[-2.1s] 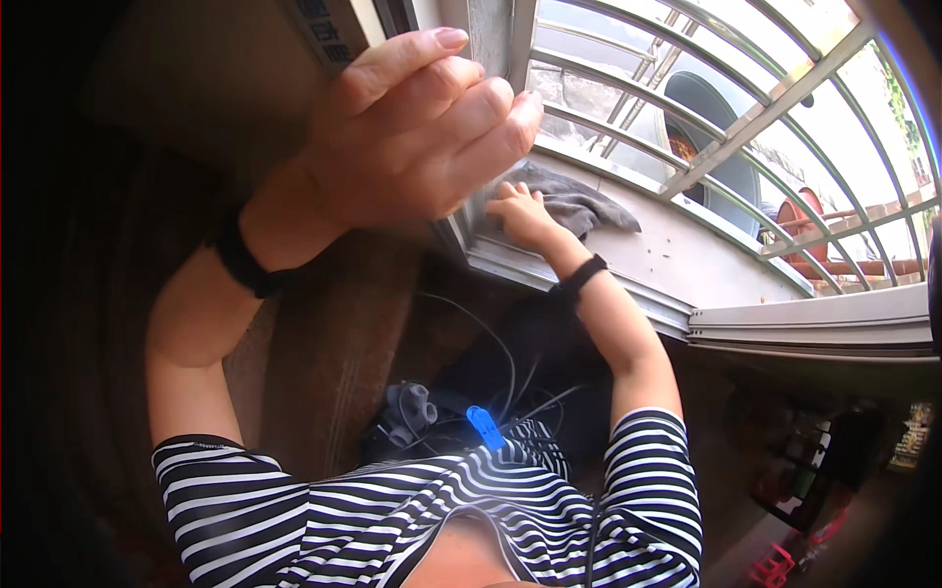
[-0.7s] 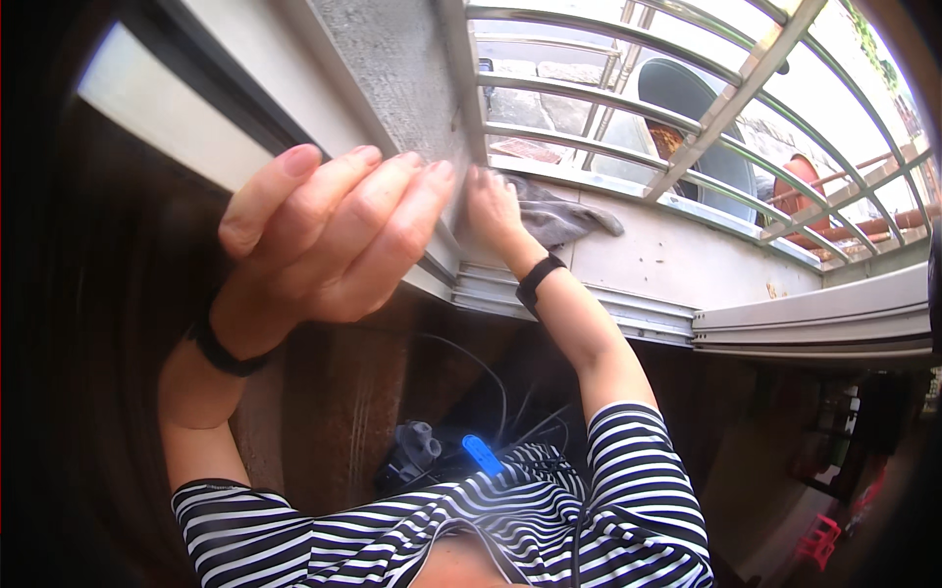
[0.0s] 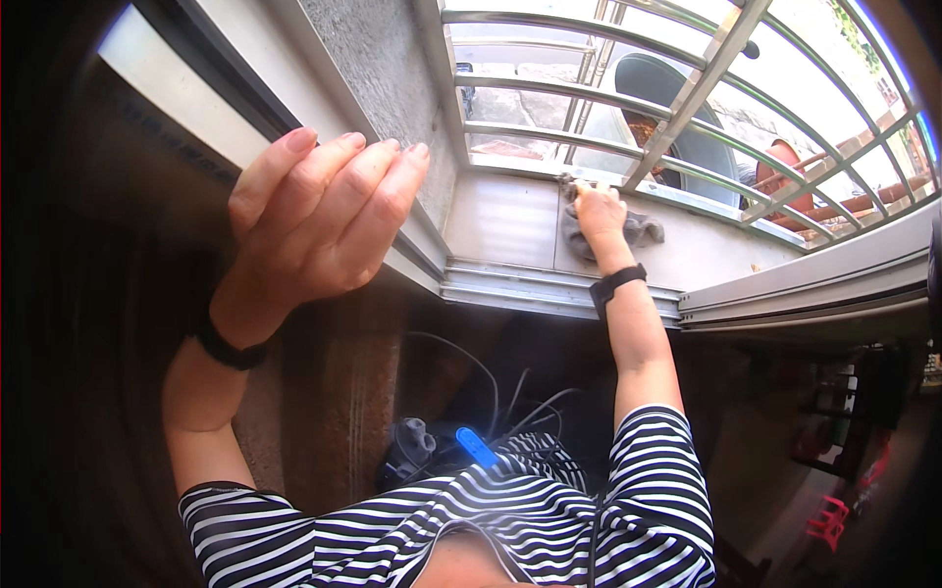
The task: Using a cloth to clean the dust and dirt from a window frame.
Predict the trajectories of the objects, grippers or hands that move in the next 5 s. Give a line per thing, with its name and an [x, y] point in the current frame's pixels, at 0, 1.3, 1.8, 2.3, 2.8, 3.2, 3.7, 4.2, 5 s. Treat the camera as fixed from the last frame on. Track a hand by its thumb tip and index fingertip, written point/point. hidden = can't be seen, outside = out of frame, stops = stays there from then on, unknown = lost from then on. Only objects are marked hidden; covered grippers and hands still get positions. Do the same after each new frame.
gray cleaning cloth: [609, 226] [673, 217] [529, 232] [650, 239] [553, 238] [569, 241] [575, 242] [558, 250] [549, 243]
left hand: [375, 176]/[418, 156] [396, 164]/[416, 155] [407, 166]/[435, 154] [405, 163]/[436, 151] [400, 158]/[438, 142] [406, 159]/[439, 150] [409, 156]/[439, 150] [397, 162]/[425, 156] [408, 163]/[436, 154]
right hand: [580, 200]/[579, 191] [652, 204]/[656, 202] [493, 260]/[476, 255] [604, 236]/[593, 228] [546, 272]/[534, 265] [543, 281]/[535, 279] [534, 250]/[545, 241] [598, 222]/[605, 221] [464, 257]/[470, 251]

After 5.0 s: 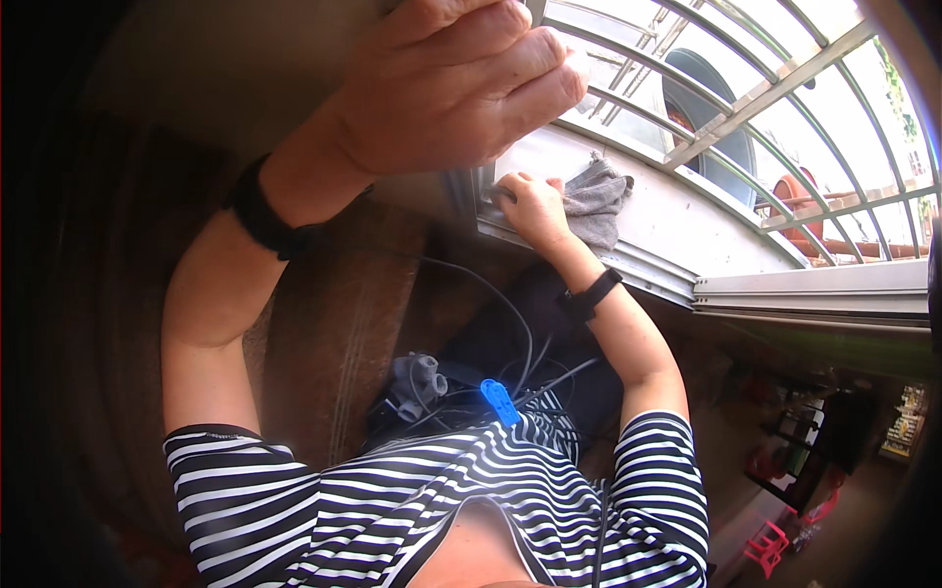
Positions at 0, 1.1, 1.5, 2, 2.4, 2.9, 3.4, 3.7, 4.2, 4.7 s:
gray cleaning cloth: [590, 200] [589, 204] [588, 201] [592, 199] [620, 200] [606, 197] [599, 203] [598, 204] [647, 212] [615, 223]
right hand: [501, 196]/[507, 192] [502, 209]/[492, 204] [502, 203]/[494, 205] [515, 206]/[512, 210] [558, 186]/[561, 185] [531, 194]/[514, 192] [506, 204]/[497, 203] [508, 209]/[496, 208] [657, 252]/[656, 255] [496, 208]/[490, 208]

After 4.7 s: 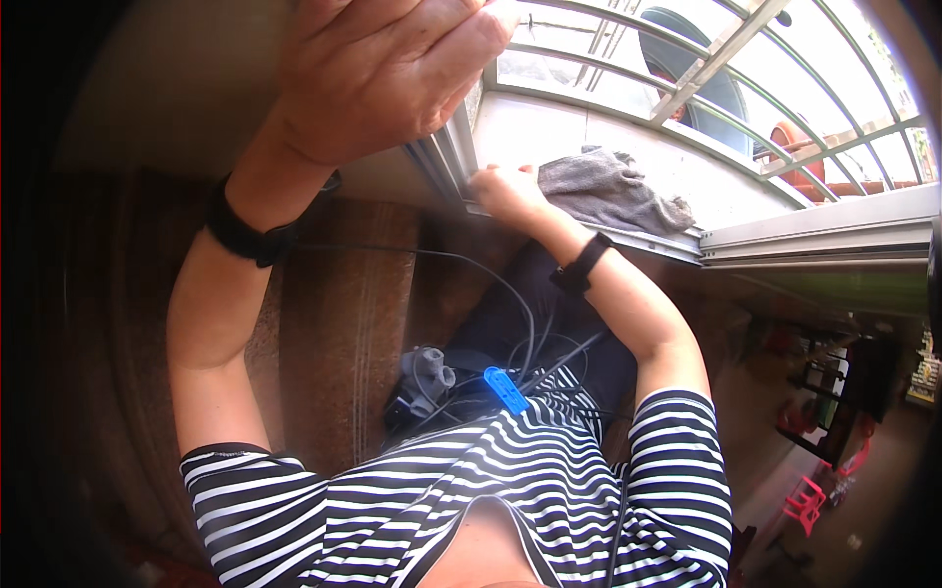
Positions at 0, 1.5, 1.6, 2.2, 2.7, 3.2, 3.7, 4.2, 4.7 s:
gray cleaning cloth: [606, 187] [607, 190] [608, 190] [663, 179] [607, 189] [612, 189] [609, 188] [626, 183] [620, 179]
left hand: [488, 9]/[510, 2] [471, 11]/[521, 11] [464, 10]/[524, 7] stops
right hand: [483, 190]/[477, 191] [493, 207]/[479, 205] [491, 207]/[479, 203] [656, 211]/[656, 211] [475, 197]/[471, 200] [491, 170]/[493, 173] [478, 195]/[465, 201] [567, 211]/[568, 211] [503, 185]/[514, 187]

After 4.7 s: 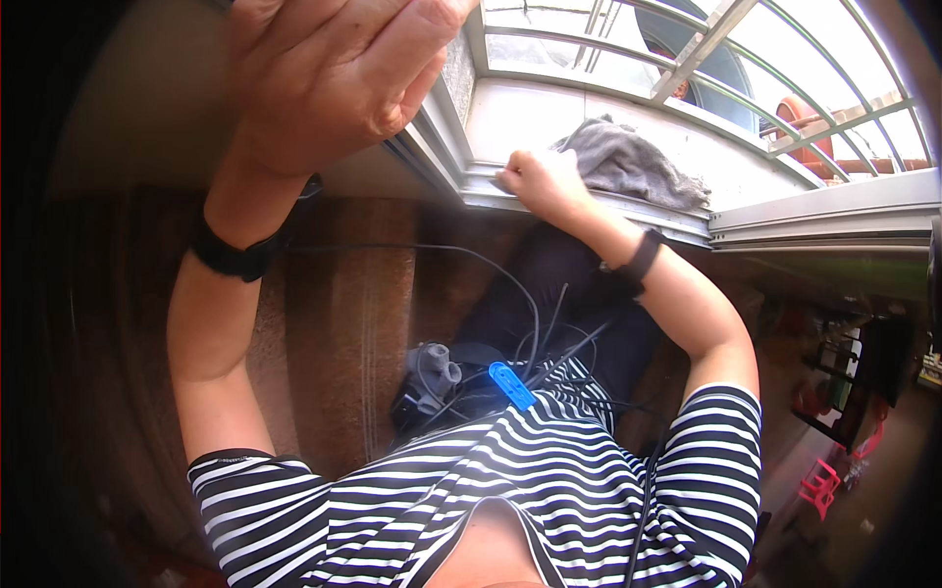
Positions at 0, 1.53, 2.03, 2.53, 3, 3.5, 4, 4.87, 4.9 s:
gray cleaning cloth: [623, 162] [597, 167] [609, 167] [604, 165] [627, 169] [662, 169] [629, 149] [580, 131] [582, 131]
right hand: [501, 174]/[513, 175] [483, 201]/[470, 205] [482, 173]/[486, 172] [486, 208]/[483, 209] [666, 217]/[664, 214] [657, 121]/[637, 97] [835, 260]/[848, 229] [681, 511]/[693, 502] [680, 511]/[692, 502]

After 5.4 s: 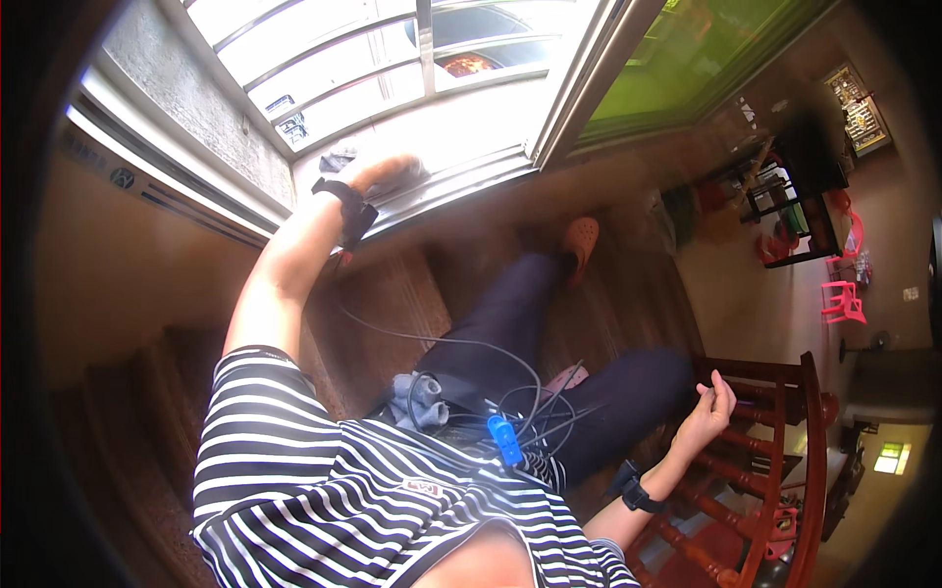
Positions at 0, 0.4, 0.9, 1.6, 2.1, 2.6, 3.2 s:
gray cleaning cloth: [362, 168] [428, 164] [424, 167] [403, 154] [420, 166] [418, 167] [413, 160]
left hand: [415, 161]/[414, 161] [528, 175]/[520, 166] [515, 149]/[512, 146] [479, 162]/[478, 164] [529, 179]/[529, 178] [518, 193]/[518, 180] [513, 159]/[503, 163]
right hand: [715, 388]/[717, 372] [709, 365]/[708, 350] [695, 322]/[691, 308] [682, 320]/[678, 307] [685, 330]/[681, 317] [676, 316]/[673, 302] [674, 307]/[669, 295]

